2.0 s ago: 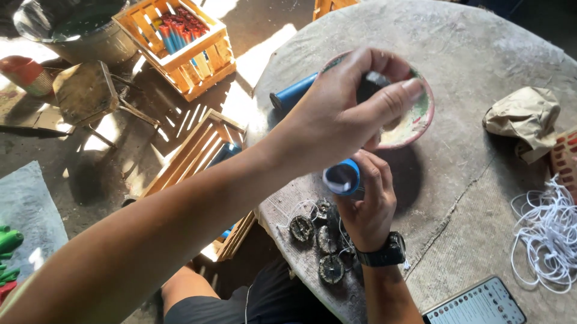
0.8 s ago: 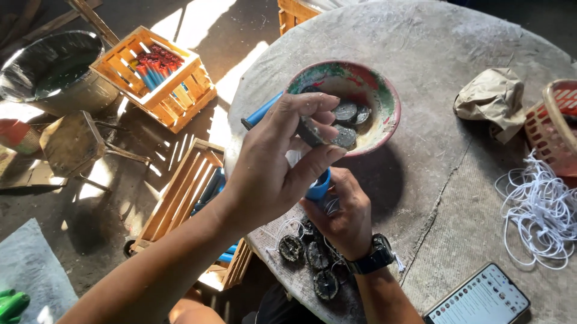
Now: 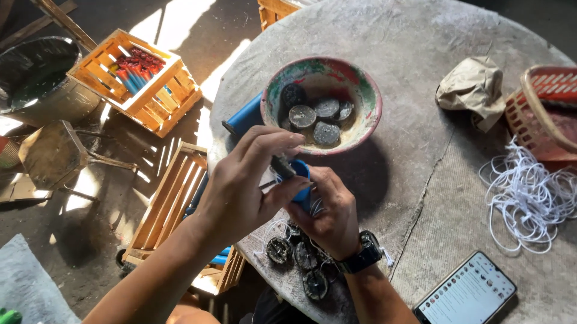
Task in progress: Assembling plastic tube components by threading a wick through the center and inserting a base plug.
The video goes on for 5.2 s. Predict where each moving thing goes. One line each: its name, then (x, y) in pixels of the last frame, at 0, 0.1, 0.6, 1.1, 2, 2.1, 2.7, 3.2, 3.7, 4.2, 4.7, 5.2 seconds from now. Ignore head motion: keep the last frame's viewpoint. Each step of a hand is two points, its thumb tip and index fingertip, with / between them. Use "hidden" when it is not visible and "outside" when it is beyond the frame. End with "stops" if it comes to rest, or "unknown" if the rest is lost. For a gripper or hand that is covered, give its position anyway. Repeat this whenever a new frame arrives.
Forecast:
blue plastic tube: (300, 183) (301, 179) (304, 198) (310, 190) hidden hidden hidden (366, 173) (398, 184) (373, 184) (371, 188) (323, 175)
round dark base plug: (282, 167) (278, 169) (286, 169) (294, 172) (284, 182) (284, 183) (300, 192) (408, 144) (381, 146) (414, 137) (405, 140) (358, 149)
left hand: (304, 177)/(298, 138) (302, 184)/(295, 139) (309, 187)/(290, 158) (307, 190)/(300, 144) (295, 199)/(296, 159) (296, 198)/(298, 161) (308, 213)/(311, 166) (245, 218)/(248, 197) (314, 266)/(325, 251) (369, 244)/(347, 209) (350, 253)/(340, 240) (279, 195)/(268, 198)
right hand: (285, 200)/(298, 168) (287, 198)/(302, 169) (283, 206)/(296, 172) (290, 200)/(302, 166) (284, 204)/(289, 183) (283, 204)/(302, 166) (294, 216)/(314, 187) (408, 160)/(392, 143) (403, 159)/(374, 143) (418, 159)/(396, 138) (411, 162)/(389, 144) (367, 160)/(348, 153)

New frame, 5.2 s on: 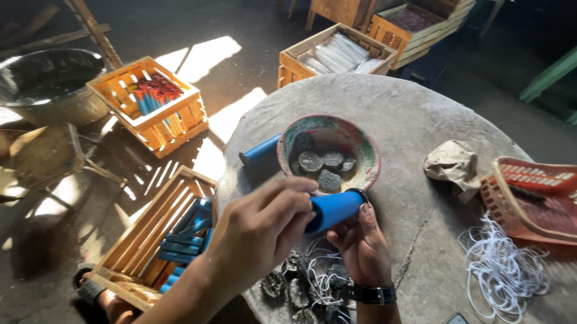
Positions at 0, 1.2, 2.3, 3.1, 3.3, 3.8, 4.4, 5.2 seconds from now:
blue plastic tube: (334, 209) (300, 213) (310, 211) (321, 211) (329, 211) (313, 222) (320, 210) hidden
thin black hairpin: hidden hidden hidden (271, 211) (272, 210) (299, 204) hidden hidden
left hand: (312, 211)/(301, 213) (297, 196)/(288, 199) (310, 218)/(297, 216) (267, 207)/(262, 210) (253, 211)/(256, 210) (284, 207)/(279, 206) (317, 221)/(311, 228) (324, 221)/(323, 226)
right hand: (366, 206)/(349, 198) (288, 223)/(298, 200) (311, 230)/(305, 228) (347, 198)/(350, 200) (353, 200)/(355, 203) (328, 218)/(329, 216) (329, 220)/(327, 214) (338, 217)/(331, 207)

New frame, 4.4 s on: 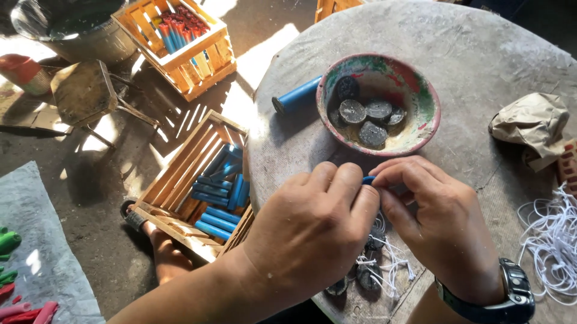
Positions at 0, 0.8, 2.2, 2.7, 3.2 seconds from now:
blue plastic tube: (368, 181) hidden (378, 170) (380, 182) (373, 177)
left hand: (367, 198)/(358, 206) (375, 197)/(372, 202) (376, 188)/(372, 195) (366, 182)/(360, 192) (376, 193)/(360, 199)
right hand: (377, 193)/(376, 186) (388, 189)/(380, 177) (385, 182)/(381, 175) (386, 180)/(382, 176) (382, 174)/(379, 171)

